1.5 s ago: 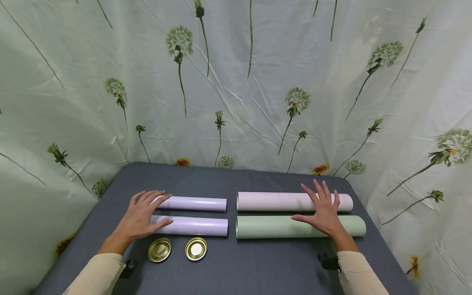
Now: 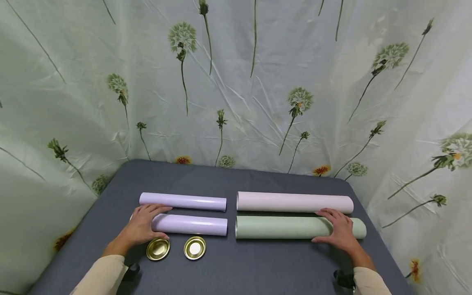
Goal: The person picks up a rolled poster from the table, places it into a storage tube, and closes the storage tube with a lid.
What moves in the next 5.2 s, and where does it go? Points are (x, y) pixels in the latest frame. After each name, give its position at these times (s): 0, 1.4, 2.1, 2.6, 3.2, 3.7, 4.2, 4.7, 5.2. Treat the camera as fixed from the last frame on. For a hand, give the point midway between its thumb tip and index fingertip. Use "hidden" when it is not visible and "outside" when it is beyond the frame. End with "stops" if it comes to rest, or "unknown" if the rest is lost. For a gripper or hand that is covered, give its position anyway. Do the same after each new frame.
rolled lavender poster: (178, 225) (178, 225) (177, 223) (177, 223) (173, 217) (173, 212) (172, 210) stops
light green storage tube: (300, 228) (300, 228) (300, 228) (300, 228) (300, 228) (300, 228) (299, 227) (298, 225) (302, 218)
left hand: (166, 225) (166, 226) (165, 226) (165, 226) (161, 222) (161, 216) (160, 213) stops

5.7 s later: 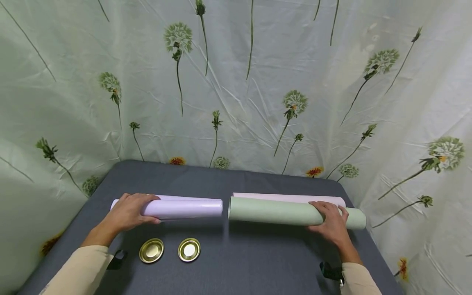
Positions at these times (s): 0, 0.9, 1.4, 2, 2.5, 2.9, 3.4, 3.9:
rolled lavender poster: (167, 209) (172, 208) (174, 207) (175, 207) (175, 206) (177, 206) (178, 205) (183, 206)
left hand: (156, 213) (160, 212) (161, 210) (163, 210) (164, 209) (164, 209) (165, 209) (170, 209)

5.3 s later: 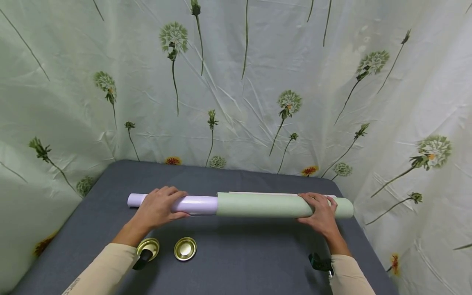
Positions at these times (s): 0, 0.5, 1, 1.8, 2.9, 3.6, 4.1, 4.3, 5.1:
left hand: (184, 207) (191, 208) (197, 207) (205, 207) (177, 199) (167, 200) (170, 198) (170, 198) (174, 199)

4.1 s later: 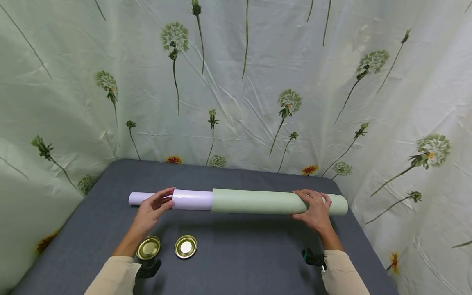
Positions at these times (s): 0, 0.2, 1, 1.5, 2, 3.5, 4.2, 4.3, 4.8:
rolled lavender poster: (194, 200) (194, 200) (195, 202) (197, 202) (199, 203) (203, 205) hidden hidden hidden
light green storage tube: (280, 202) (279, 202) (277, 206) (277, 205) (275, 205) (270, 205) (271, 206) (272, 206) (273, 210)
left hand: (171, 196) (171, 197) (175, 197) (181, 198) (187, 199) (200, 202) (197, 204) (194, 206) (189, 227)

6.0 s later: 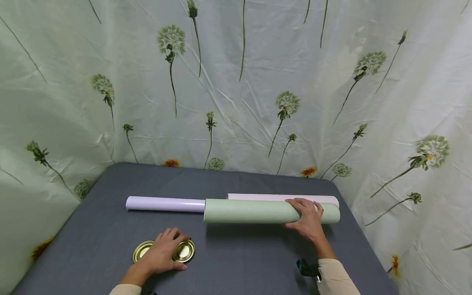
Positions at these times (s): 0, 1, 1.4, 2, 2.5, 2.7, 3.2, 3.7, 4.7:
gold metal lid: (184, 251) (185, 246) (185, 240) (189, 228) (191, 218) (190, 212) (192, 208) (197, 207) (198, 210)
left hand: (186, 256) (186, 250) (186, 243) (191, 230) (192, 218) (190, 214) (191, 209) (196, 209) (197, 212)

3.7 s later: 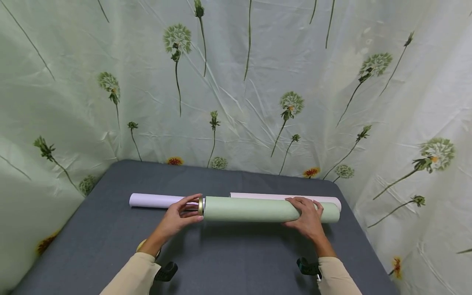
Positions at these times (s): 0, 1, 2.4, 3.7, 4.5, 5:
left hand: (199, 207) (200, 210) (204, 210) (205, 208) (207, 211) (218, 211)

